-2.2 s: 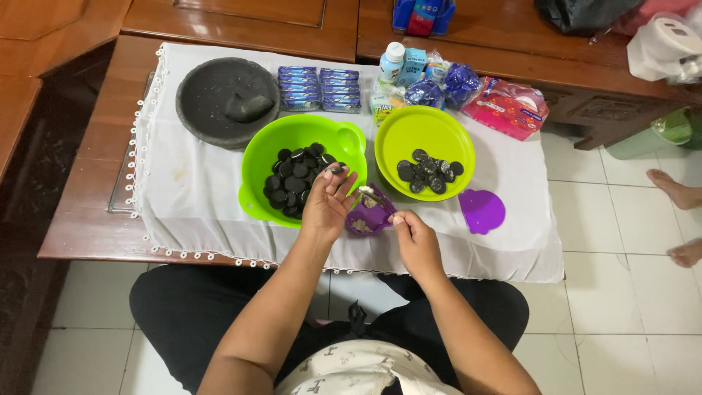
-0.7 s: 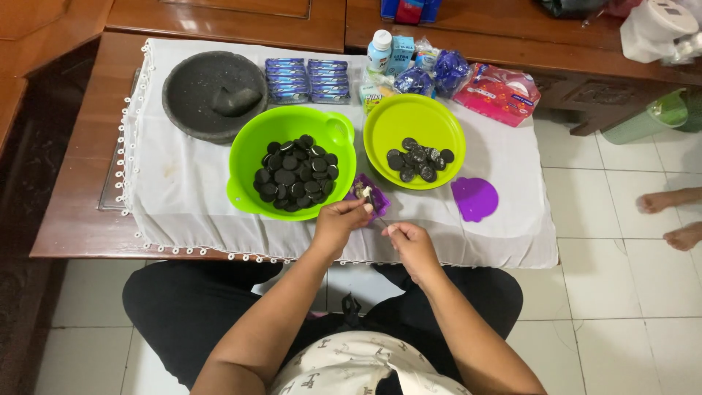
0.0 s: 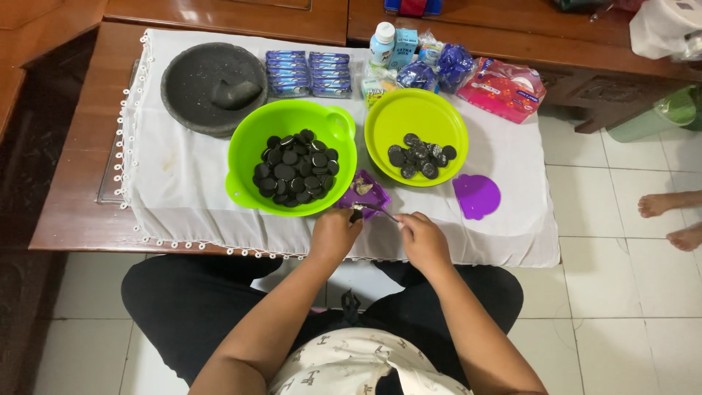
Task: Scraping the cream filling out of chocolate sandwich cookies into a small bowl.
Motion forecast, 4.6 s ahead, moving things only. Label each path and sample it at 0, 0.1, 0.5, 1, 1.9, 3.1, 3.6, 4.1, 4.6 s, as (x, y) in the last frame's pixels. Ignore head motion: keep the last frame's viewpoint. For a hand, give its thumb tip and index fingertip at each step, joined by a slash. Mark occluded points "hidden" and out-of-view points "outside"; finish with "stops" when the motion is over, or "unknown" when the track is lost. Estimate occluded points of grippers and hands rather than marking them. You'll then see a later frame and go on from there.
metal spoon: (380, 210) (380, 212) (386, 205) (394, 190) (426, 165) (342, 169) stops
chocolate cookie half: (355, 215) (354, 215) (356, 211) (375, 209) hidden hidden hidden hidden hidden
left hand: (361, 222)/(351, 218) (359, 222)/(352, 218) (355, 212)/(356, 207) (367, 207)/(371, 206) (288, 143)/(292, 134) (324, 193)/(319, 173) (324, 198)/(318, 168) (323, 200)/(316, 170) (324, 201)/(320, 178)
right hand: (405, 227)/(397, 217) (400, 226)/(393, 218) (401, 222)/(392, 219) (398, 210)/(391, 209) (419, 179)/(419, 175) (337, 189)/(332, 180) (337, 191)/(333, 183) (335, 190)/(332, 190) (339, 193)/(335, 193)

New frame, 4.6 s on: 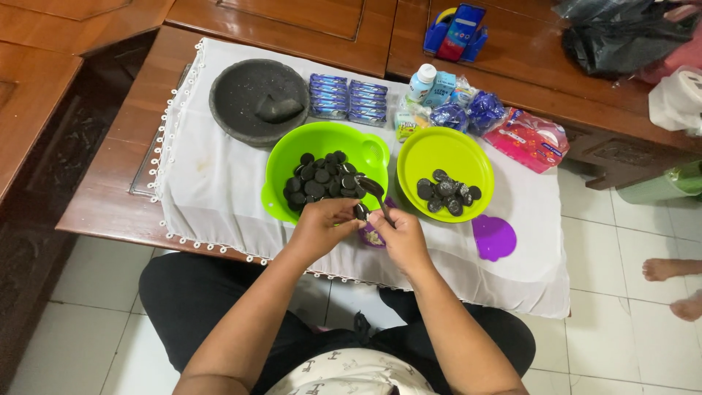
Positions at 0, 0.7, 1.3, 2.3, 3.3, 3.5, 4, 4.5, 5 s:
metal spoon: (380, 199) (367, 187) (357, 207) (373, 199) (385, 203) (387, 198) (389, 222) (394, 224) (393, 226)
chocolate sandwich cookie: (361, 212) (346, 206) (328, 193) (339, 205) (335, 217) (330, 220) (343, 214) (355, 220) hidden
left hand: (359, 225)/(357, 201) (322, 187)/(341, 186) (301, 173)/(319, 170) (317, 184)/(332, 182) (344, 207)/(345, 201) (337, 201)/(339, 192) (369, 215)/(362, 194) (379, 222)/(375, 205) (384, 226)/(381, 212)
right hand: (373, 218)/(368, 218) (360, 204)/(356, 210) (374, 222)/(374, 219) (388, 217)/(388, 214) (398, 218)/(399, 215) (403, 220)/(397, 220) (403, 246)/(394, 240) stops

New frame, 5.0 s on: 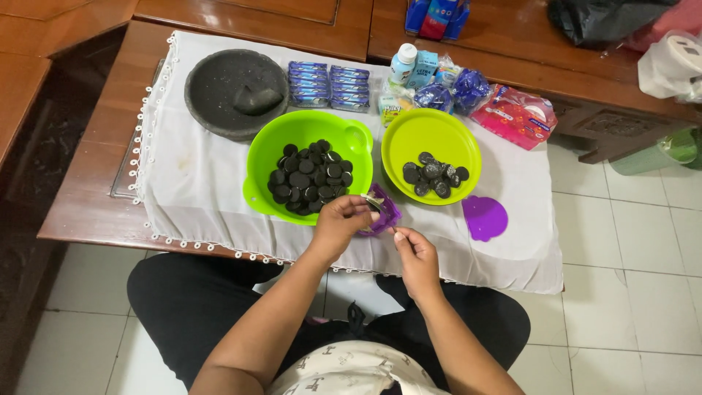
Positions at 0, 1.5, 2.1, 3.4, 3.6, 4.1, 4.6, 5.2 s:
metal spoon: (383, 215) (396, 207) (460, 196) (371, 183) (363, 186) (396, 175) (465, 179) (412, 180)
chocolate sandwich cookie (cream side): hidden hidden hidden (356, 200) (357, 205) (370, 192) (431, 189) (387, 196)
plain chocolate cookie half: hidden hidden hidden hidden hidden (355, 202) (404, 166) (401, 163)
left hand: (373, 216)/(369, 202) (381, 222)/(382, 198) (433, 158)/(424, 138) (348, 193)/(350, 191) (349, 197)/(350, 195) (347, 200)/(357, 197) (406, 174)/(399, 161) (380, 212)/(385, 189)
right hand: (396, 235)/(389, 230) (408, 225)/(402, 221) (460, 221)/(452, 217) (368, 208)/(368, 198) (362, 210)/(362, 204) (383, 196)/(379, 194) (440, 198)/(439, 196) (400, 203)/(401, 205)

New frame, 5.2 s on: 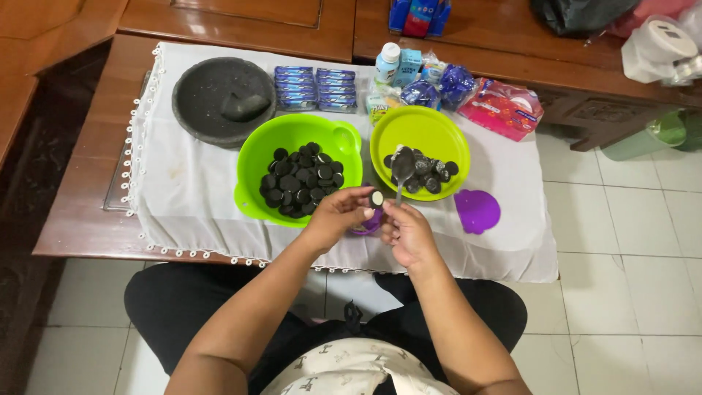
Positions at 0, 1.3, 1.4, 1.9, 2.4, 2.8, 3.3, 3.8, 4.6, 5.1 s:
metal spoon: (400, 181) (351, 198) (354, 198) (354, 202) (362, 196) (355, 205) (355, 206) (374, 213) (375, 239) (381, 229)
chocolate sandwich cookie (cream side): (376, 199) (334, 191) (334, 190) (336, 193) (338, 195) (331, 196) (331, 197) (353, 224) (360, 226) (357, 230)
left hand: (369, 214)/(374, 191) (335, 204)/(329, 189) (334, 202)/(329, 187) (338, 203)/(333, 187) (338, 205)/(335, 189) (325, 195)/(328, 186) (328, 199)/(328, 186) (353, 228)/(351, 215) (360, 226)/(362, 222) (364, 235)/(356, 228)
right hand: (389, 204)/(390, 207) (367, 220)/(360, 222) (368, 220)/(360, 223) (370, 224)/(360, 227) (375, 216)/(365, 222) (372, 226)/(362, 232) (370, 226)/(360, 231) (387, 229)/(383, 240) (394, 254)/(392, 258) (399, 242)/(398, 236)

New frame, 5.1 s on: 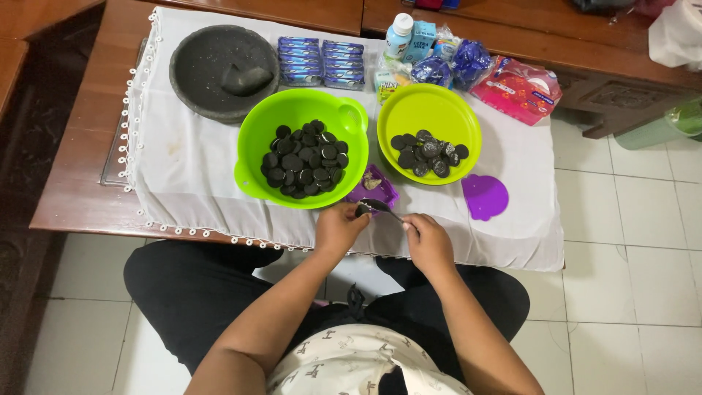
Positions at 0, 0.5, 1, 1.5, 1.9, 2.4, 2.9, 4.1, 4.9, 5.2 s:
metal spoon: (386, 211) (387, 212) (398, 204) (393, 207) (393, 202) (414, 190) (443, 189) (374, 169) (408, 164) (462, 152)
chocolate sandwich cookie (cream side): (361, 211) (358, 206) (363, 202) (373, 199) (371, 192) (384, 201) hidden hidden hidden hidden
chocolate sandwich cookie (cream side): hidden hidden hidden hidden hidden hidden hidden (359, 182) (379, 182) (430, 166)
left hand: (368, 216)/(360, 209) (361, 212)/(355, 208) (357, 205)/(363, 199) (367, 205)/(369, 194) (367, 201)/(367, 188) (394, 214)/(395, 195) (380, 135)/(385, 118) (350, 186)/(351, 178) (356, 191)/(361, 185) (372, 177)/(371, 166)
right hand: (404, 225)/(403, 219) (401, 229)/(400, 226) (409, 223)/(405, 223) (403, 223)/(399, 225) (405, 223)/(400, 224) (426, 215)/(422, 215) (450, 213)/(444, 213) (367, 193)/(367, 184) (393, 187)/(392, 184) (439, 173)/(440, 174)

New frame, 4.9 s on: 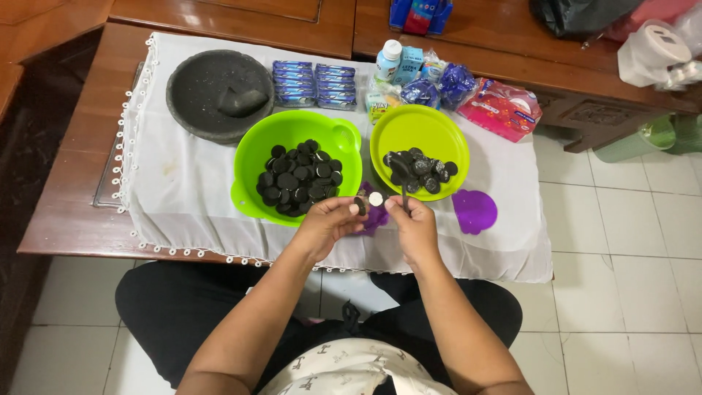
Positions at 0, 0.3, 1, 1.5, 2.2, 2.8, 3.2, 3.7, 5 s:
metal spoon: (403, 181) (454, 169) (408, 179) (354, 200) (355, 202) (362, 202) (370, 199) (457, 187) (387, 196)
chocolate sandwich cookie (cream side): (375, 199) (424, 183) (385, 196) (332, 189) (336, 193) (344, 197) (354, 193) (411, 173) hidden
left hand: (353, 208)/(358, 202) (368, 194)/(367, 184) (382, 211)/(382, 186) (334, 200)/(325, 181) (338, 204)/(334, 187) (345, 208)/(342, 194) (352, 204)/(350, 188) (415, 185)/(409, 161) (340, 190)/(370, 186)
right hand: (389, 203)/(388, 200) (433, 189)/(434, 190) (399, 200)/(402, 207) (372, 222)/(363, 224) (373, 222)/(365, 222) (375, 219)/(369, 217) (383, 216)/(376, 213) (459, 209)/(449, 209) (399, 215)/(391, 217)

